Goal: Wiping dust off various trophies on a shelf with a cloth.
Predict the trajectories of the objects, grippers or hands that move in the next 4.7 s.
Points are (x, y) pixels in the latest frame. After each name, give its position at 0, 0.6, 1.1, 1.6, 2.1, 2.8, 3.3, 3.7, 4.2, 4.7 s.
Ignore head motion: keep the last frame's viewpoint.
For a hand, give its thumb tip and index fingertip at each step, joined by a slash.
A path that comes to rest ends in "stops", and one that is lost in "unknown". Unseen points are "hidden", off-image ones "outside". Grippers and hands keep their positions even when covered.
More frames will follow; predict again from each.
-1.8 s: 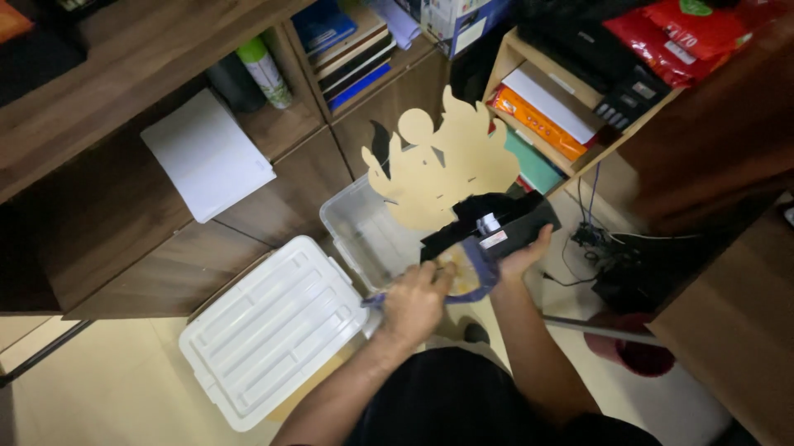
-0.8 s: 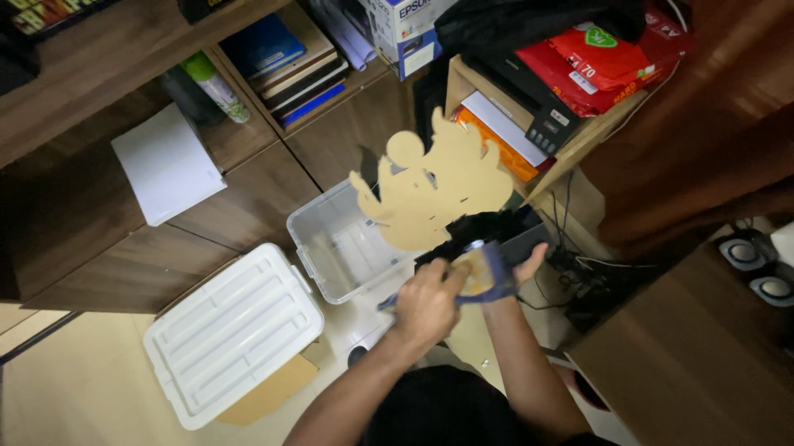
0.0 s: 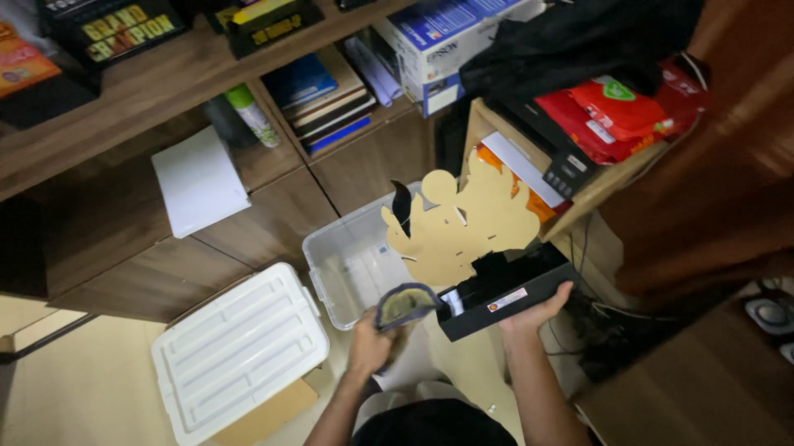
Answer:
yellow cloth with blue border: (404, 307) (335, 298) (271, 292) (224, 274) (246, 291) (167, 152) (165, 128) (170, 108) (173, 103) (119, 115)
red flame SK Cup Champion trophy: (474, 242) (394, 253) (337, 296) (310, 282) (249, 173) (130, 38) (152, 32) (161, 19) (159, 14) (134, 14)
left hand: (398, 327)/(393, 309) (329, 300)/(320, 272) (253, 280)/(268, 269) (220, 288)/(226, 251) (240, 299)/(228, 249) (165, 163)/(132, 127) (159, 117)/(158, 104) (158, 95)/(157, 92) (162, 90)/(158, 85) (100, 103)/(88, 88)
right hand: (573, 284)/(537, 250) (498, 269)/(463, 246) (361, 291)/(333, 294) (345, 264)/(318, 274) (347, 200)/(335, 191) (222, 97)/(228, 49) (225, 86)/(234, 44) (225, 81)/(239, 41) (224, 75)/(239, 36) (192, 82)/(194, 63)

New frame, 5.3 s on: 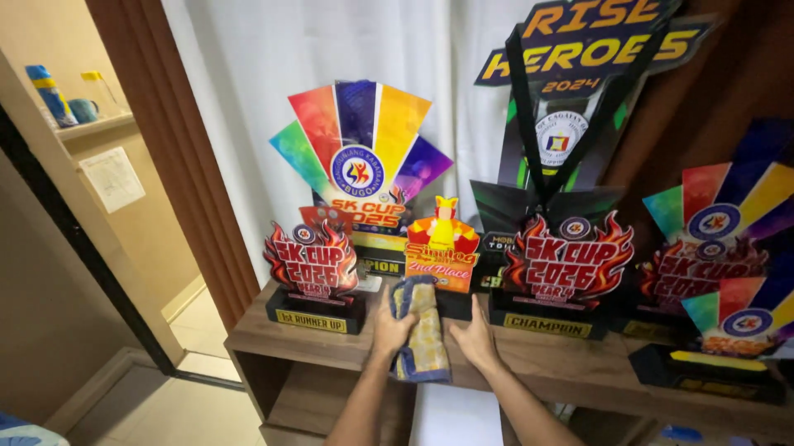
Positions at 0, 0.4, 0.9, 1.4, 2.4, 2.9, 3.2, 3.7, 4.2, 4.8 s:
yellow cloth with blue border: (419, 328) (421, 341) (401, 383) outside outside hidden hidden hidden outside outside
orange Sinulog 2nd Place trophy: (440, 258) (442, 266) (440, 311) (498, 405) outside outside outside outside outside outside
left hand: (415, 315)/(390, 284) (414, 323)/(406, 308) (398, 369)/(391, 352) outside/(425, 439) outside outside unknown
right hand: (450, 323)/(477, 292) (456, 331)/(482, 300) (463, 379)/(483, 347) outside outside outside outside outside outside outside

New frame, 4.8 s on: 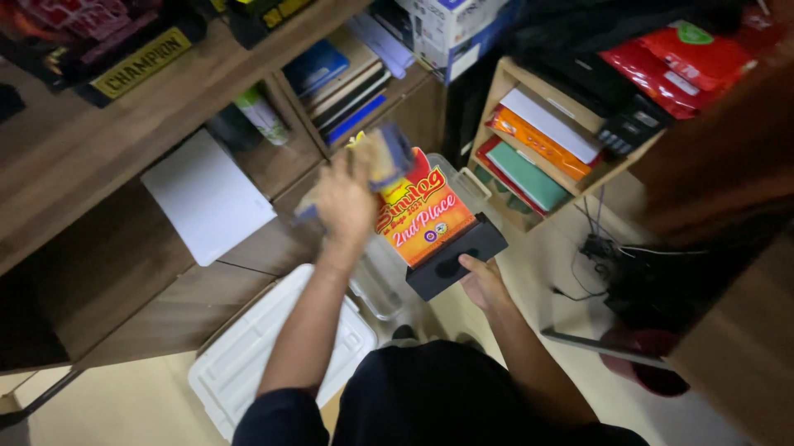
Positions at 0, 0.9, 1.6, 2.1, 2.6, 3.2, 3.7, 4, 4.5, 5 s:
yellow cloth with blue border: (375, 161) (350, 162) (502, 250) (485, 192) (571, 261) (578, 279) (516, 263) (515, 251) (555, 263) (508, 243)
orange Sinulog 2nd Place trophy: (419, 208) (392, 206) (462, 216) (517, 236) (535, 223) (547, 223) (556, 228) (567, 245) (589, 283) (562, 240)
left hand: (361, 177)/(365, 149) (335, 180)/(341, 154) (490, 257)/(510, 235) (472, 208)/(474, 184) (558, 272)/(563, 250) (551, 287)/(579, 267) (516, 270)/(508, 222) (510, 250)/(508, 225) (539, 263)/(553, 238) (516, 254)/(510, 234)
right hand: (463, 258)/(463, 233) (433, 251)/(434, 227) (512, 271)/(511, 248) (565, 285)/(551, 265) (581, 290)/(571, 270) (596, 283)/(589, 262) (597, 288)/(586, 265) (629, 305)/(593, 272) (593, 301)/(542, 319) (615, 279)/(584, 266)

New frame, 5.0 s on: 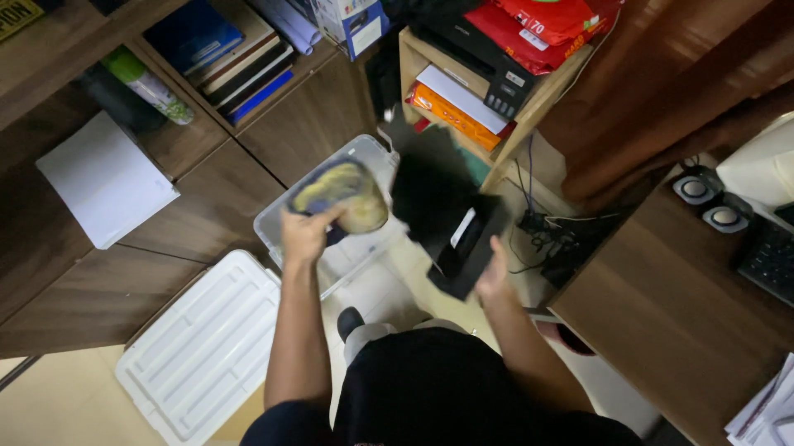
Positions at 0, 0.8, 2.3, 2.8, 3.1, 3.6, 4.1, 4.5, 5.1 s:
yellow cloth with blue border: (342, 198) (497, 210) (278, 158) (281, 168) (296, 188) (262, 159) (336, 167) (352, 218) (343, 179)
orange Sinulog 2nd Place trophy: (444, 204) (415, 189) (337, 199) (307, 183) (298, 171) (303, 188) (300, 170) (354, 173) (379, 205)
left hand: (349, 208)/(346, 190) (471, 224)/(486, 196) (269, 179)/(265, 153) (279, 179)/(278, 157) (289, 191)/(299, 168) (255, 170)/(254, 147) (329, 185)/(341, 147) (343, 228)/(358, 206) (331, 190)/(347, 159)
right hand: (491, 236)/(468, 228) (470, 251)/(469, 223) (373, 226)/(373, 205) (337, 214)/(346, 193) (340, 215)/(347, 196) (333, 214)/(342, 190) (356, 208)/(364, 183) (408, 185)/(394, 185) (389, 211)/(400, 183)

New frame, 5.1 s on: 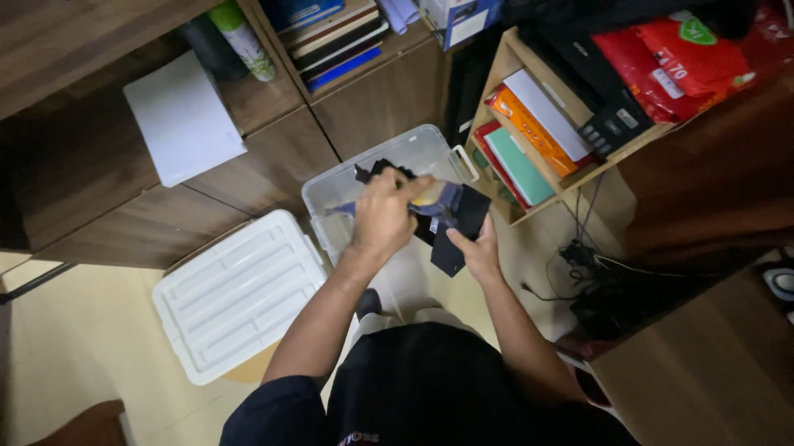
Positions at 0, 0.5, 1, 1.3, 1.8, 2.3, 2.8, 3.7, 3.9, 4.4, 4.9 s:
yellow cloth with blue border: (422, 198) (463, 206) (477, 208) (467, 248) (457, 260) (386, 247) (346, 248) (116, 107) (160, 98) stops
orange Sinulog 2nd Place trophy: (440, 221) (463, 229) (429, 190) (484, 168) (489, 198) (437, 233) (366, 219) outside outside outside outside
left hand: (406, 206)/(432, 179) (448, 216)/(469, 200) (459, 225)/(470, 206) (462, 255)/(472, 244) (453, 275)/(471, 256) (379, 251)/(375, 196) (339, 246)/(345, 218) (124, 113)/(94, 58) (157, 106)/(142, 69) (162, 89)/(155, 65) (155, 84)/(147, 62)
right hand: (450, 230)/(467, 203) (454, 244)/(466, 218) (494, 204)/(490, 190) (541, 189)/(516, 183) (520, 199)/(489, 189) (459, 223)/(426, 225) (406, 218)/(380, 216) (249, 94)/(236, 47) (226, 49)/(210, 3) (218, 37)/outside (210, 38)/outside

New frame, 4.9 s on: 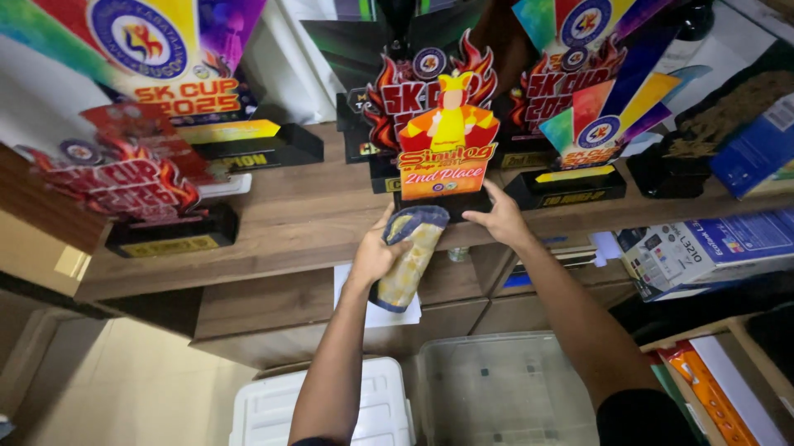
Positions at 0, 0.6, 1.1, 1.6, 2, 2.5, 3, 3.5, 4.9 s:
yellow cloth with blue border: (407, 254) (379, 298) (319, 437) outside outside outside (214, 443) (207, 399) outside
red flame SK Cup 1st Runner Up trophy: (130, 196) (130, 196) (130, 196) (130, 196) (130, 196) (130, 196) (130, 196) (150, 173) outside
left hand: (408, 245)/(409, 224) (372, 304)/(371, 283) (312, 442)/(316, 425) outside outside outside (205, 445)/(226, 420) (202, 406)/(215, 380) outside
right hand: (464, 215)/(474, 177) (498, 326)/(511, 297) outside outside outside (378, 441)/(379, 428) (224, 230)/(251, 177) (222, 234)/(239, 194) outside

